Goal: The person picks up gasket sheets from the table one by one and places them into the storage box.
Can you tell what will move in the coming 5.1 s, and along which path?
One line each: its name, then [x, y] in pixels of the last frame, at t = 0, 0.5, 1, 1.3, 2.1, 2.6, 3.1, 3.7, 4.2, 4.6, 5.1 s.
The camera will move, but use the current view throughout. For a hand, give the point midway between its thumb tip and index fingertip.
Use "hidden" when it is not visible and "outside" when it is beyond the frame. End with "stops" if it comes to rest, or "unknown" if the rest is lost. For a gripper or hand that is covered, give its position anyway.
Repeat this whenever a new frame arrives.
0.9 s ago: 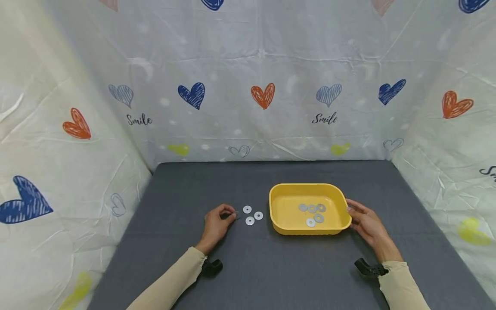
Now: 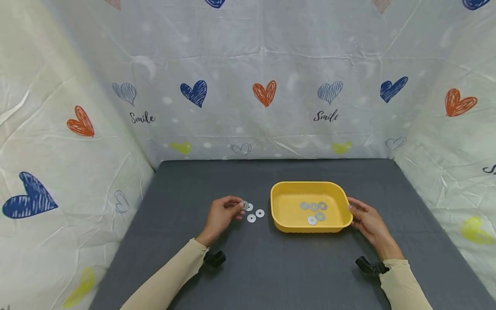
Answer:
round silver gasket: [244, 205] [253, 200] [270, 197] [279, 194] [300, 196] [304, 196] [305, 207] [304, 214] stops
left hand: [230, 202] [239, 196] [255, 193] [263, 190] [284, 192] [288, 192] [289, 203] [289, 210] [286, 208] [288, 204] [286, 203]

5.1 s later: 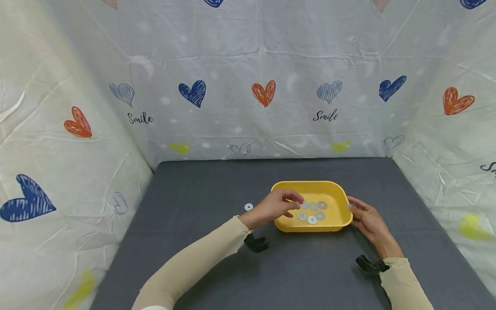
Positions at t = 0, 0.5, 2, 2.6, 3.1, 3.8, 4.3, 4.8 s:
round silver gasket: [253, 218] [253, 218] [253, 218] [253, 218] [253, 218] [249, 217] [245, 216] [239, 213]
left hand: [287, 203] [267, 194] [237, 207] [238, 213] [237, 214] [235, 215] [231, 214] [227, 211]

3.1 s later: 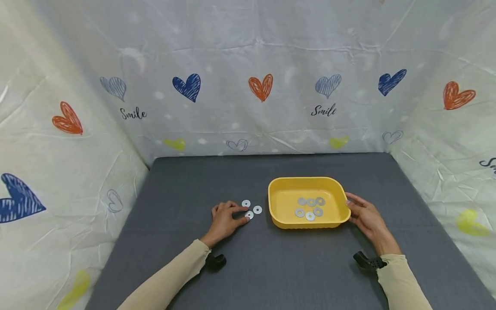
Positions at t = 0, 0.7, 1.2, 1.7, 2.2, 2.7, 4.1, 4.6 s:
round silver gasket: [250, 214] [246, 214] [242, 213] [236, 210] [243, 206] [258, 199] [286, 190] [292, 187]
left hand: [234, 212] [232, 213] [228, 211] [224, 208] [228, 202] [244, 194] [272, 186] [278, 184]

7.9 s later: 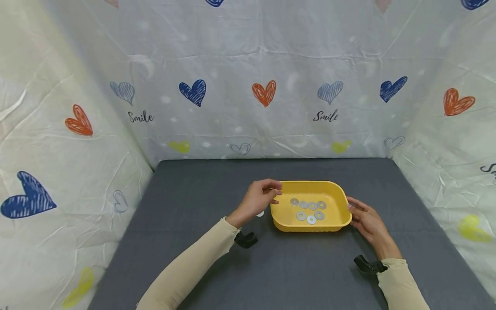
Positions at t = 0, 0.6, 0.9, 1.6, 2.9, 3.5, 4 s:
left hand: [266, 188] [251, 189] [244, 192] [236, 198] [235, 204] [232, 204] [230, 207]

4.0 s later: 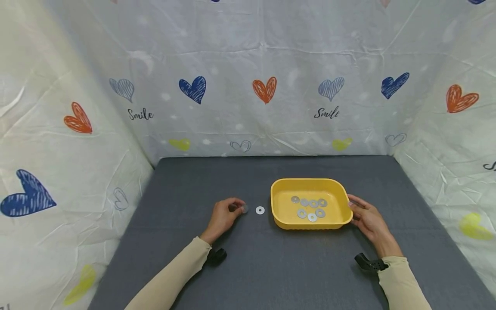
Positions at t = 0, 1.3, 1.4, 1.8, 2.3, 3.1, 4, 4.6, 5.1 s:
round silver gasket: [244, 208] [268, 198] [272, 197] [280, 198] [289, 196] [287, 201] [288, 212] stops
left hand: [231, 205] [254, 193] [256, 193] [265, 194] [273, 192] [273, 196] [268, 196] [253, 193] [246, 194]

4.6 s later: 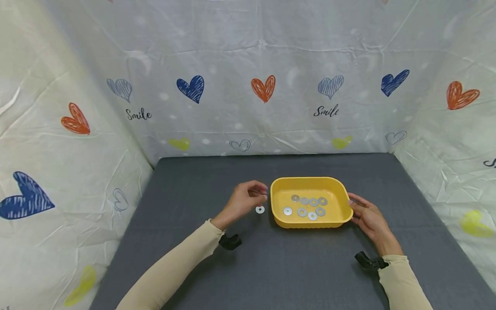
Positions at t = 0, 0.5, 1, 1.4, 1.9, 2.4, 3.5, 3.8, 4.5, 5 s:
round silver gasket: [260, 209] [260, 209] [260, 209] [260, 209] [260, 209] [259, 211] [254, 207] [261, 200] [275, 191] [281, 193]
left hand: [253, 192] [246, 194] [245, 199] [245, 204] [245, 207] [245, 208] [239, 203] [245, 195] [260, 186] [266, 188]

